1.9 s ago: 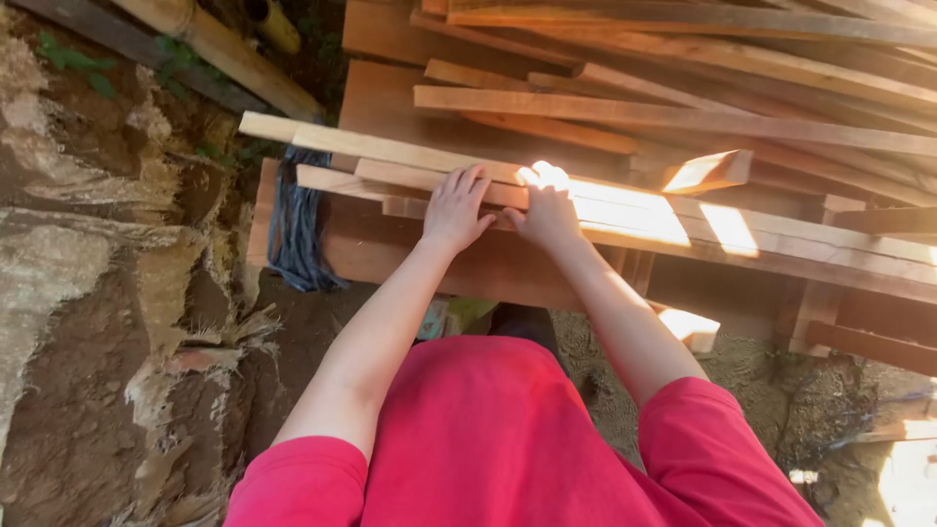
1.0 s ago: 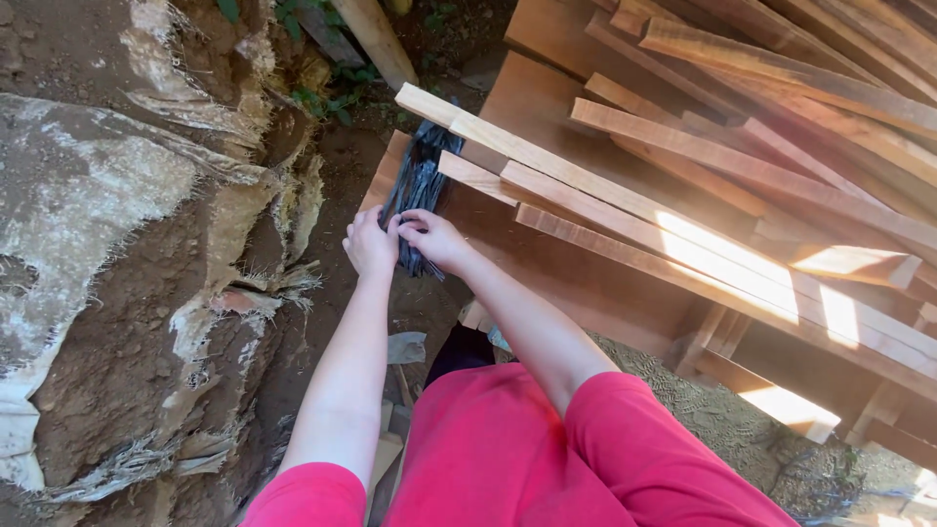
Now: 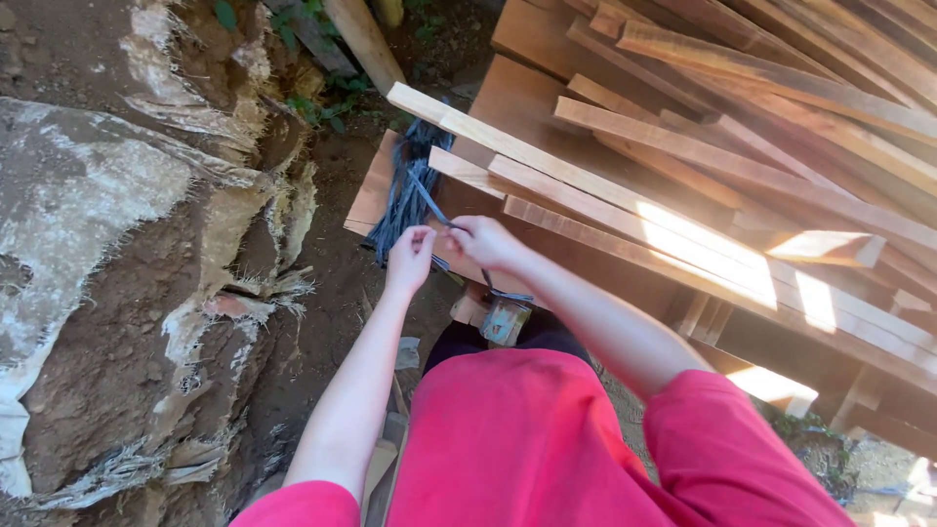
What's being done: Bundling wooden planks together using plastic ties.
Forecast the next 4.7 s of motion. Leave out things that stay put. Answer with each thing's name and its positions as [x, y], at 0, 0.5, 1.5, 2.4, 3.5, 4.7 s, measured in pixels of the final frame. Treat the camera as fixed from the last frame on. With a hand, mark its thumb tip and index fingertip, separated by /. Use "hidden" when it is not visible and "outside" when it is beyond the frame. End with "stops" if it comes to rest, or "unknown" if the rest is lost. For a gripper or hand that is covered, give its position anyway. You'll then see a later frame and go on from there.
dark plastic tie strand: [451, 228] [670, 199] hidden [681, 315] [755, 289] [734, 236]
left hand: [435, 235]/[432, 234] [529, 277]/[527, 274] [594, 270]/[611, 260] [670, 316]/[664, 336] [722, 288]/[699, 306] [727, 310]/[714, 330]
right hand: [452, 232]/[449, 245] [680, 220]/[684, 228] [699, 204]/[689, 220] [732, 272]/[726, 267] [751, 248]/[748, 263] [731, 232]/[722, 226]

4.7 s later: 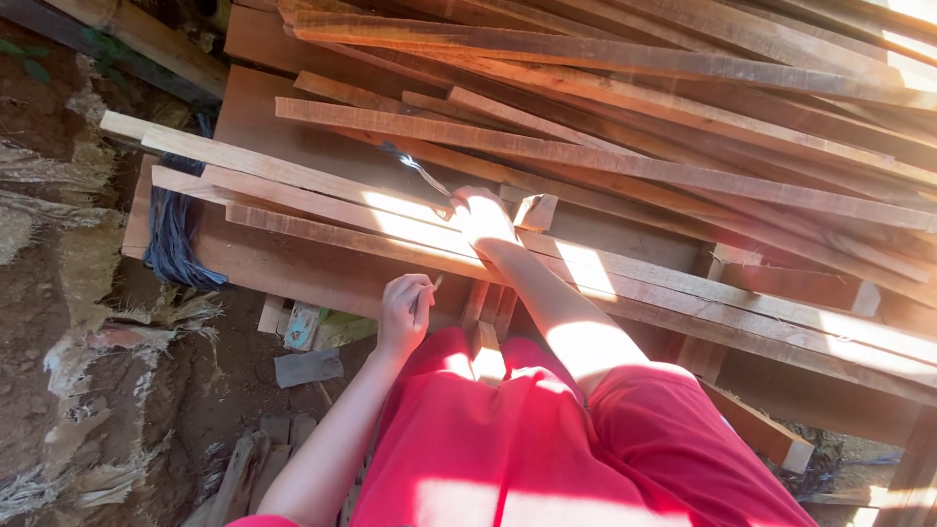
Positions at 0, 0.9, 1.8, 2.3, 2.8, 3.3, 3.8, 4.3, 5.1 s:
dark plastic tie strand: [444, 205] [451, 231] stops
left hand: [432, 285]/[429, 308] [451, 208]/[441, 223] [465, 183]/[456, 184] [425, 210]/[416, 206] [444, 209]/[452, 218] [449, 226]/[446, 238] [456, 213]/[443, 226] stops
right hand: [456, 200]/[458, 194] [463, 196]/[462, 201] [456, 209]/[457, 208] [457, 192]/[462, 199] [453, 197]/[461, 206] [455, 193]/[462, 200] [457, 203]/[467, 199] [469, 217]/[465, 204] [463, 227]/[463, 214]

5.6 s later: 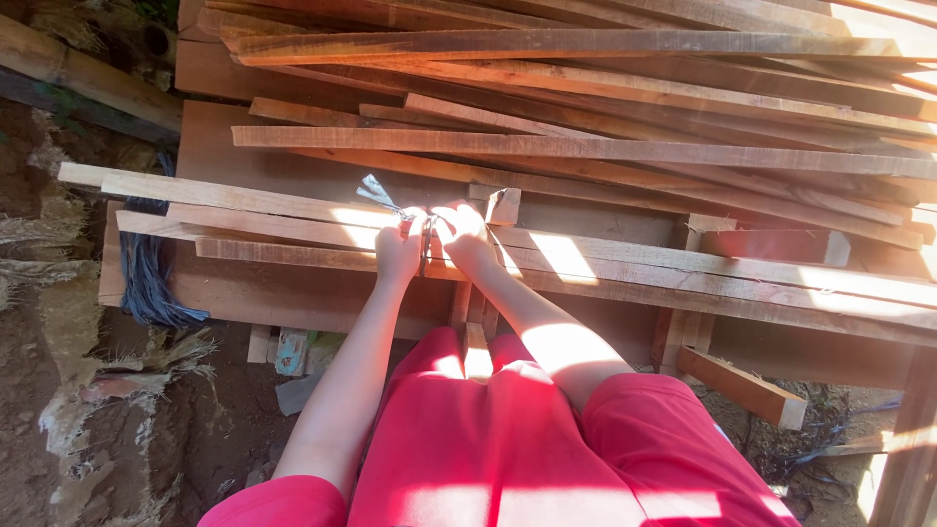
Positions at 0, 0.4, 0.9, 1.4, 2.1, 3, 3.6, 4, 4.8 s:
right hand: [445, 224]/[445, 225] [441, 225]/[439, 213] [422, 236]/[439, 227] [447, 237]/[440, 227] [461, 231]/[451, 215] [459, 208]/[451, 226] [430, 188]/[438, 200] [444, 225]/[444, 210] [438, 185]/[441, 190]

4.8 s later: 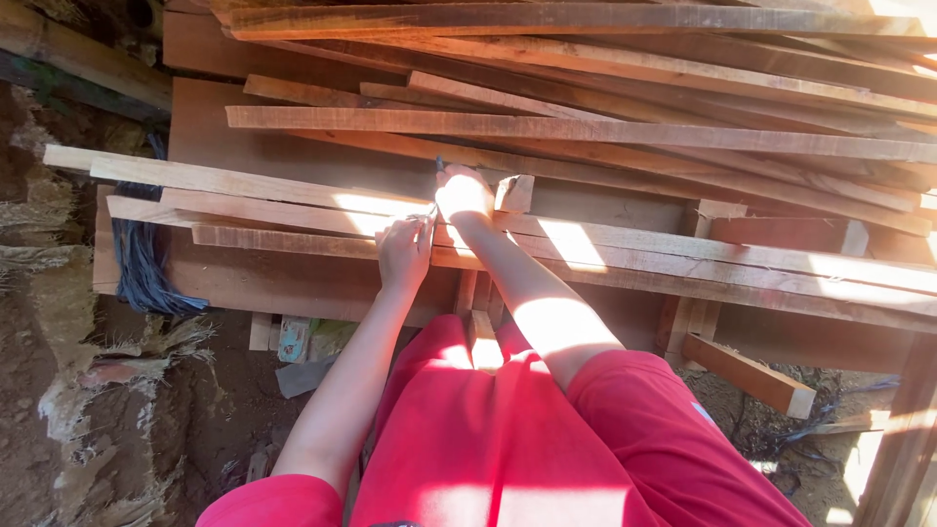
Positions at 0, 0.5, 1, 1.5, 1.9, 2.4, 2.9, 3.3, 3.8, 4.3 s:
left hand: [429, 220]/[425, 229] [439, 213]/[428, 233] [438, 218]/[440, 235] [446, 227]/[439, 246] [431, 214]/[427, 238] [436, 173]/[443, 195] [437, 220]/[442, 237] [444, 220]/[439, 244] [441, 230]/[439, 229] [444, 223]/[430, 236]
right hand: [440, 171]/[443, 177] [434, 178]/[436, 195] [443, 178]/[448, 191] [441, 199]/[450, 207] [442, 202]/[443, 196] [437, 198]/[443, 197] [445, 213]/[453, 203] [442, 193]/[439, 197] [431, 209]/[435, 193] [428, 184]/[436, 191]

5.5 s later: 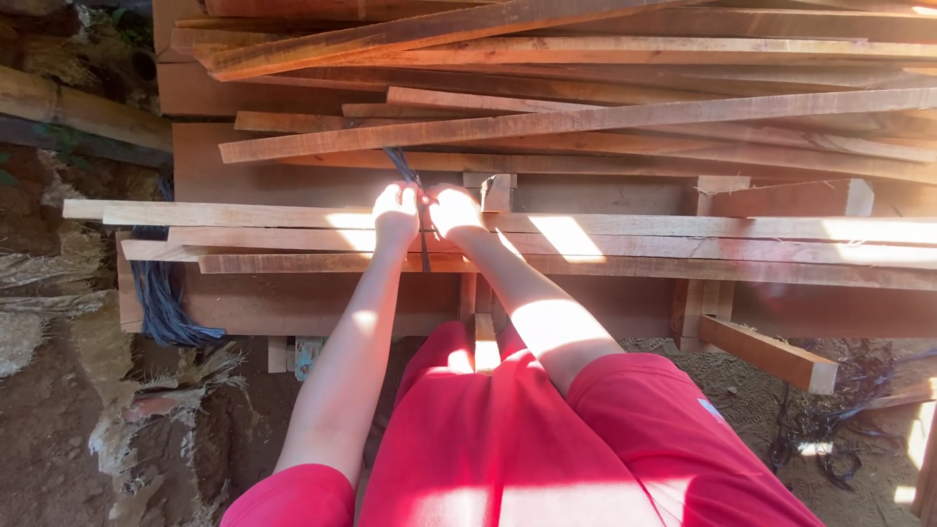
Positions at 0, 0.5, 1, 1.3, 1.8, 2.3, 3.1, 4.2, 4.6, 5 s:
left hand: [416, 185]/[420, 196] [417, 176]/[425, 188] [411, 211]/[422, 231] [417, 222]/[427, 238] [409, 217]/[422, 233] [402, 228]/[401, 230] [422, 228]/[431, 236] [436, 243]/[423, 255] [416, 218]/[415, 227] [417, 208]/[414, 196]
right hand: [425, 201]/[429, 200] [433, 196]/[431, 202] [417, 190]/[426, 185] [412, 190]/[422, 187] [426, 204]/[427, 193] [419, 197]/[427, 192] [422, 193]/[429, 191] [422, 181]/[419, 198] [419, 187]/[427, 198] [424, 196]/[432, 212]

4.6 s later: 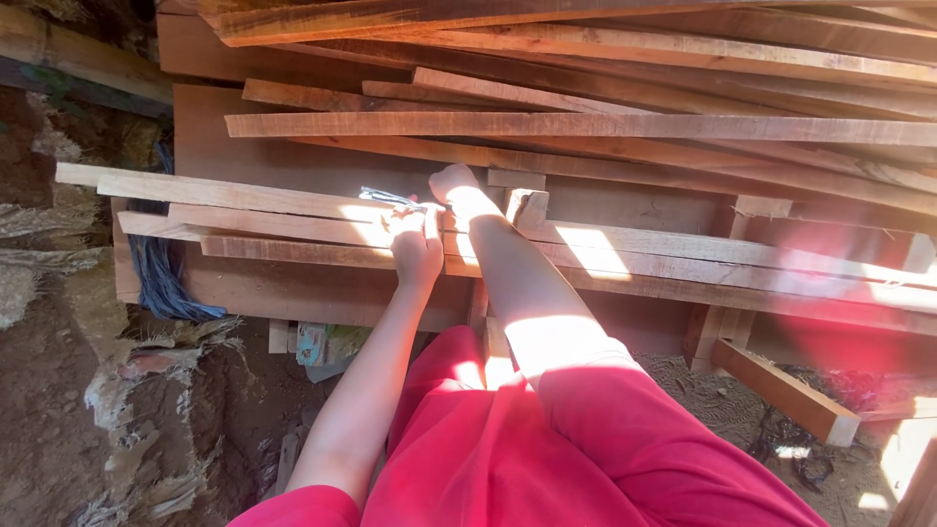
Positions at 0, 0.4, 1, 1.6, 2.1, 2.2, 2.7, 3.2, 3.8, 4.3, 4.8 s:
left hand: [432, 219]/[430, 226] [434, 206]/[431, 193] [442, 232]/[437, 261] [446, 229]/[440, 256] [435, 205]/[442, 221] [433, 194]/[435, 196] [436, 172]/[435, 180] [432, 200]/[422, 194] [437, 199]/[423, 199] [437, 202]/[424, 197] [433, 203]/[414, 211]
right hand: [437, 182]/[444, 193] [441, 189]/[448, 206] [438, 174]/[445, 182] [441, 202]/[453, 204] [439, 184]/[442, 180] [438, 189]/[440, 179] [432, 201]/[442, 191] [437, 196]/[441, 203] [431, 198]/[444, 183] [446, 205]/[442, 198] [435, 216]/[444, 205]

